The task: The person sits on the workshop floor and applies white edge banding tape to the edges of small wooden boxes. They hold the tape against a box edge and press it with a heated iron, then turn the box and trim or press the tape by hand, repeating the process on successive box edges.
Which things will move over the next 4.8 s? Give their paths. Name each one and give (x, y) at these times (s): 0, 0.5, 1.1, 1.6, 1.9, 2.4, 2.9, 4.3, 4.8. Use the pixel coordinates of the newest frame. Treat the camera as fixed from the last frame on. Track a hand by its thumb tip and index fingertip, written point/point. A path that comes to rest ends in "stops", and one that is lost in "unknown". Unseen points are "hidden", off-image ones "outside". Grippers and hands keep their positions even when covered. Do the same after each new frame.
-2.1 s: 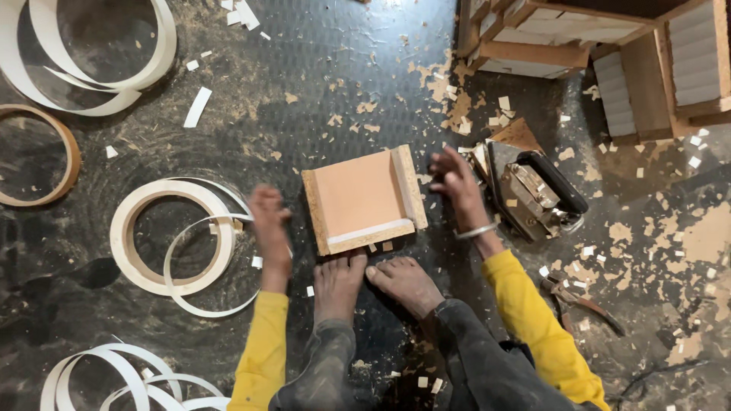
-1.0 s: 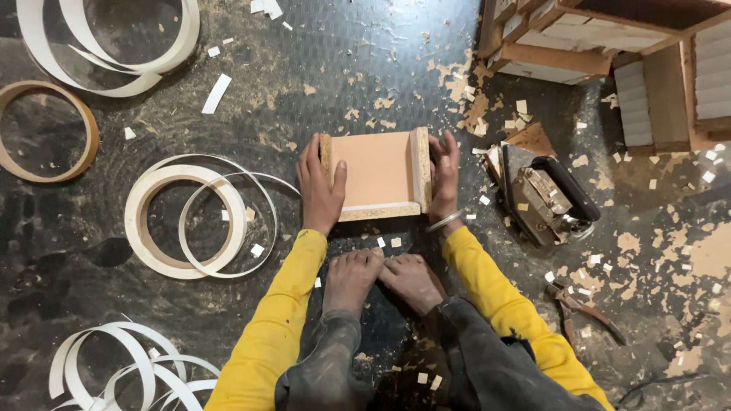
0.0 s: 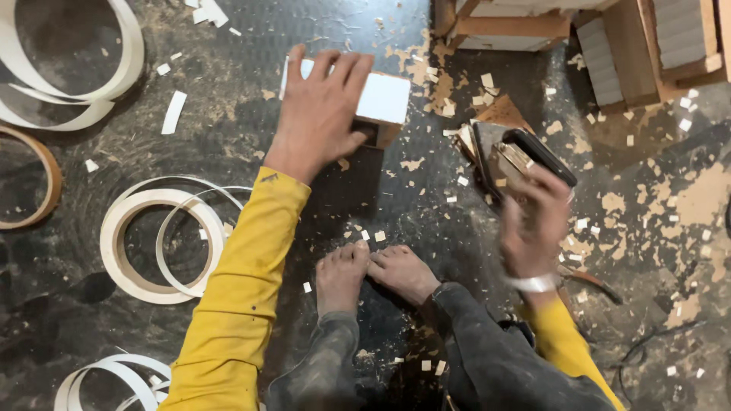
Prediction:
small open wooden box: (356, 100) (335, 122) (347, 121) (360, 106) (359, 109) (363, 104) (364, 109) (293, 141) (277, 156)
red-handled pliers: (588, 283) (567, 284) (531, 282) (662, 180) (592, 165) (505, 229) (465, 258) hidden (436, 268)
left hand: (362, 133)/(367, 53) (337, 149)/(354, 83) (328, 137)/(337, 87) (343, 106)/(348, 71) (340, 113)/(346, 75) (341, 104)/(352, 72) (343, 105)/(363, 52) (242, 181)/(181, 152) (219, 187)/(161, 151)
right hand: (510, 196)/(517, 183) (504, 268)/(512, 247) (379, 275)/(367, 260) (377, 264)/(364, 250) (485, 212)/(493, 192) (372, 261)/(369, 247) (467, 276)/(490, 241) (371, 201)/(406, 139) (412, 183)/(391, 144)

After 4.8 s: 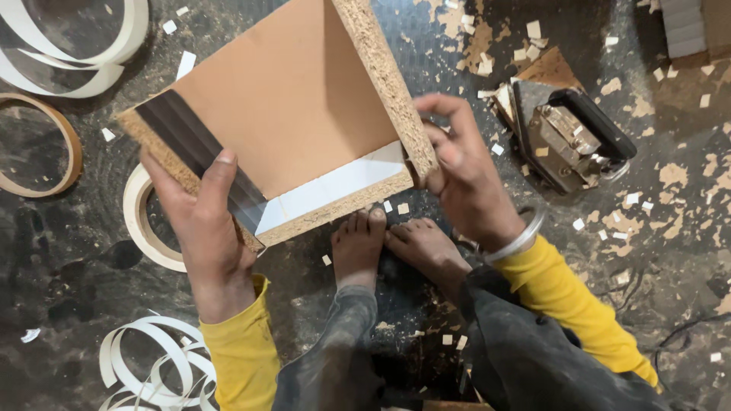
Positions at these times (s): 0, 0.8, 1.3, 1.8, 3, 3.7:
small open wooden box: (291, 120) (323, 131) (308, 136) (318, 134) (405, 128) (398, 95)
left hand: (229, 155)/(165, 115) (265, 147)/(172, 108) (384, 204)/(360, 178) (385, 196)/(361, 174) (417, 157)/(394, 123) (372, 211)/(373, 197)
right hand: (445, 150)/(421, 103) (423, 151)/(405, 114) (416, 167)/(398, 120) (406, 170)/(396, 120) (456, 130)/(440, 109) (417, 120)/(411, 92)

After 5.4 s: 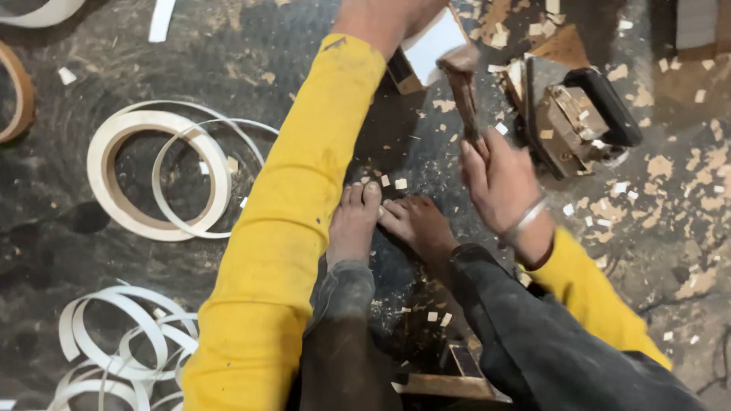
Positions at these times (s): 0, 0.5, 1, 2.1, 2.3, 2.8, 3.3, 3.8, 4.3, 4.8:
small open wooden box: (423, 48) (417, 47) (411, 45) (372, 69) stops
old iron with black handle: (579, 116) (579, 116) (579, 116) (579, 116) (579, 116) (579, 116) (579, 116) (579, 116) (579, 116) (555, 114)
red-handled pliers: (466, 97) (507, 193) hidden hidden hidden hidden hidden hidden hidden (526, 221)
white edge banding strip: (249, 123) (249, 123) (249, 123) (343, 118) (349, 132) (345, 137) (340, 137) (346, 137) (352, 138) (344, 124)
right hand: (477, 151)/(477, 153) (489, 202)/(531, 165) (443, 79)/(439, 75) (435, 132)/(441, 110) (438, 137)/(438, 117) (429, 143)/(432, 118) (431, 140)/(429, 121) (438, 145)/(433, 119) (409, 194)/(398, 177) (482, 143)/(494, 127)

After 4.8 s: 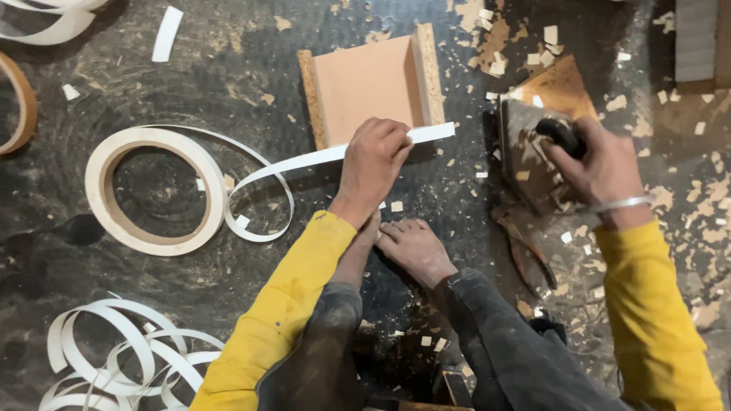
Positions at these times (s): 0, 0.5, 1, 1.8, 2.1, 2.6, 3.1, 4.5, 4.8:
old iron with black handle: (548, 151) (484, 152) (476, 150) (387, 144) (353, 146) (345, 144) (454, 135) (389, 145) (350, 151)
white edge banding strip: (337, 153) (332, 155) (326, 156) (333, 154) (312, 159) (306, 158) (353, 147) (328, 154) (312, 158)
left hand: (409, 149)/(405, 143) (409, 148)/(407, 138) (412, 146)/(406, 136) (327, 163)/(318, 160) (318, 166)/(315, 160) (311, 166)/(311, 155) (322, 154)/(312, 149) (306, 159)/(298, 157) (303, 157)/(299, 161)
right hand: (477, 172)/(489, 156) (485, 149)/(502, 127) (469, 145)/(498, 128) (378, 143)/(403, 126) (343, 143)/(367, 127) (342, 143)/(364, 125) (443, 125)/(474, 110) (387, 146)/(408, 123) (349, 153)/(371, 133)

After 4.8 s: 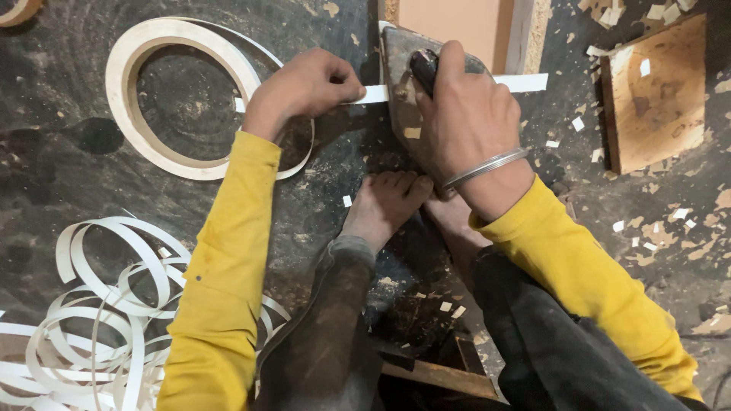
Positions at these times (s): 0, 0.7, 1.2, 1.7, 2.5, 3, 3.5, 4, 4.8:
small open wooden box: (463, 25) (463, 25) (463, 25) (463, 25) (463, 25) (463, 25) (463, 25) (443, 34) (434, 60)
old iron with black handle: (425, 91) (423, 93) (425, 92) (424, 91) (426, 93) (453, 91) (609, 98) (709, 112) (704, 123)
white edge banding strip: (377, 94) (348, 97) (501, 89) (361, 98) (374, 100) (447, 133) stops
left hand: (357, 92)/(349, 96) (362, 91)/(360, 89) (381, 92)/(378, 87) (369, 89)/(367, 81) (383, 86)/(377, 96) (323, 85)/(319, 90) (410, 106)/(411, 57) (422, 119)/(431, 96) (399, 60)/(361, 17)
right hand: (422, 94)/(456, 73) (421, 81)/(460, 65) (423, 83)/(460, 62) (421, 83)/(457, 63) (419, 83)/(458, 65) (451, 79)/(488, 57) (630, 66)/(665, 53) (604, 98)/(670, 57) (443, 66)/(471, 16)

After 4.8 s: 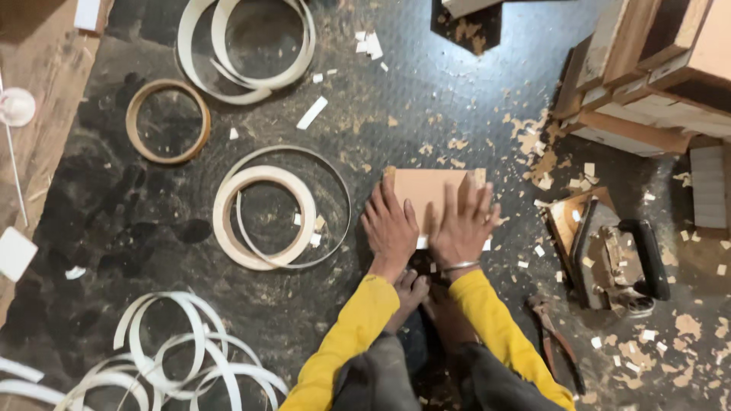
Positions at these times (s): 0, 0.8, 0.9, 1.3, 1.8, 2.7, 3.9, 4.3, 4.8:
white edge banding strip: (423, 243) (423, 243) (423, 243) (423, 243) (423, 243) (449, 243) (443, 244) (431, 246) (431, 246)
left hand: (408, 204)/(384, 178) (396, 195)/(383, 193) (393, 196)/(381, 195) (393, 198)/(379, 200) (396, 198)/(379, 198) (390, 204)/(378, 197) (393, 205)/(379, 194) (393, 203)/(379, 192) (362, 200)/(377, 200)
right hand: (438, 210)/(455, 183) (480, 197)/(502, 180) (458, 198)/(487, 180) (431, 200)/(455, 173) (480, 192)/(492, 171) (481, 243)/(484, 243) (481, 248)/(482, 249) (518, 251)/(515, 263) (461, 228)/(481, 208)

